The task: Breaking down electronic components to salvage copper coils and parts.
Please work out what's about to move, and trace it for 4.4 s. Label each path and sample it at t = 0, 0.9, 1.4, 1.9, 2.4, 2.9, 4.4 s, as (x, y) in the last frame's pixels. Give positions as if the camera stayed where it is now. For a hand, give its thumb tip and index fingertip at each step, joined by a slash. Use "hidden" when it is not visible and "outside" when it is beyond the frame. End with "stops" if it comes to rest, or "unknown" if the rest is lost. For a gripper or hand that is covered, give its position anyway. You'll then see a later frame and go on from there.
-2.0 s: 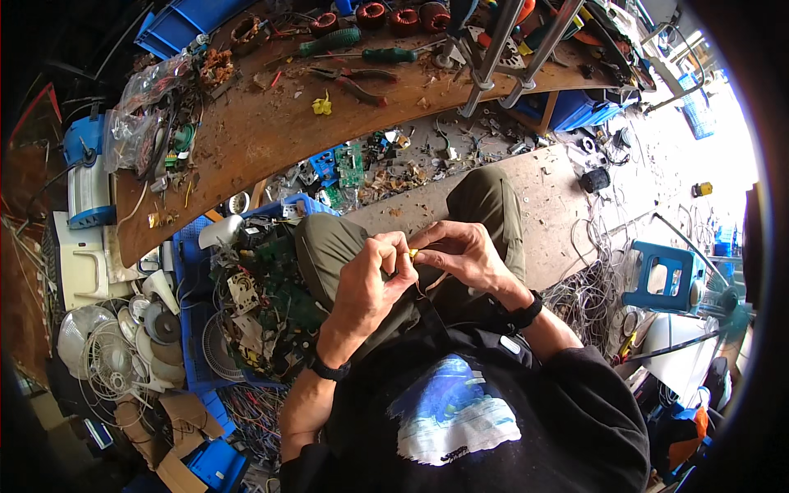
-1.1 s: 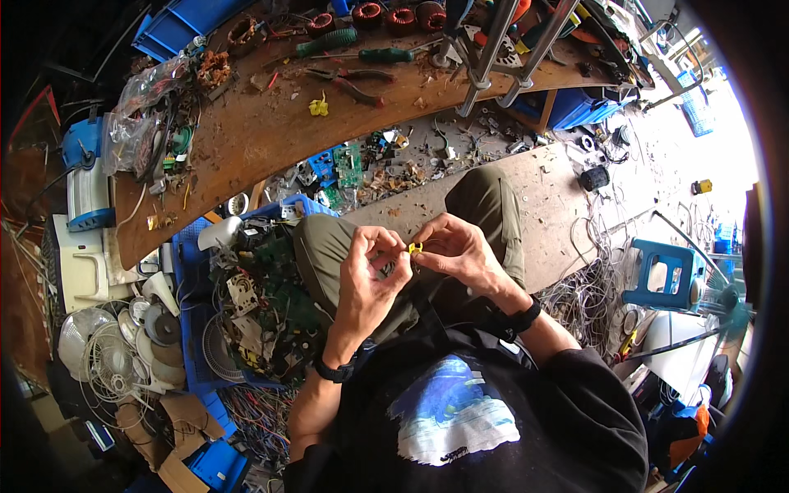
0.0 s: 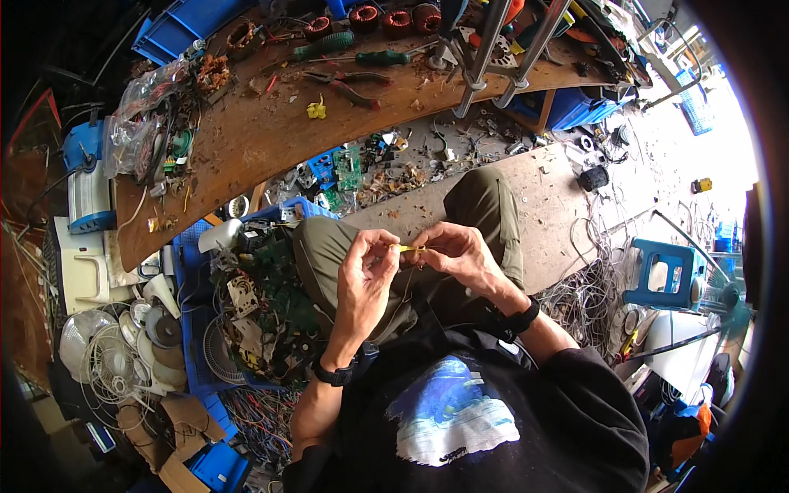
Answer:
small yellow-taped coil bobbin: (414, 256) (419, 250) (406, 251) (393, 252) (339, 241) (352, 244) (334, 241)
curled strip of yellow tape: (406, 248) (421, 252) (400, 204) (375, 152) (349, 101) (340, 74) (289, 103)
left hand: (397, 250)/(394, 240) (412, 252)/(411, 244) (417, 257)/(415, 246) (392, 258)/(386, 248) (344, 251)/(334, 240) (356, 254)/(349, 243) (335, 252)/(330, 236)
right hand: (422, 256)/(415, 247) (431, 237)/(430, 230) (430, 257)/(418, 245) (413, 251)/(398, 231) (329, 101)/(321, 97) (316, 92)/(318, 71) (268, 116)/(257, 96)

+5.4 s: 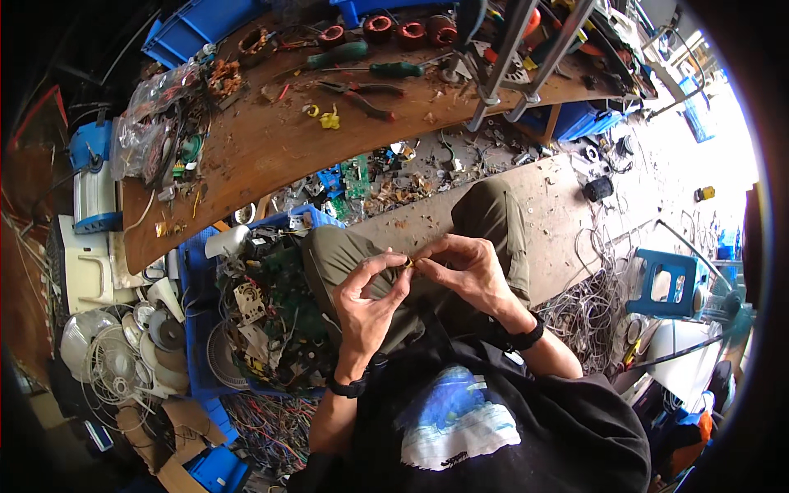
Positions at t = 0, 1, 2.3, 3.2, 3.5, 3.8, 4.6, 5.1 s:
small yellow-taped coil bobbin: (408, 263) (423, 262) (415, 273) (413, 268) (421, 278) (414, 270) (375, 249) (353, 252)
thin copper wire: hidden hidden (436, 271) (429, 272) (434, 266) (431, 275) (441, 277) (402, 266)
left hand: (408, 274)/(402, 259) (422, 274)/(415, 259) (408, 274)/(407, 266) (411, 272)/(406, 263) (420, 284)/(416, 272) (416, 276)/(410, 258) (378, 260)/(370, 245) (353, 266)/(344, 251)
right hand: (422, 264)/(416, 258) (437, 260)/(433, 259) (468, 278)/(468, 269) (448, 275)/(449, 265) (450, 254)/(454, 246) (452, 266)/(453, 255) (460, 253)/(460, 243) (421, 264)/(416, 231)

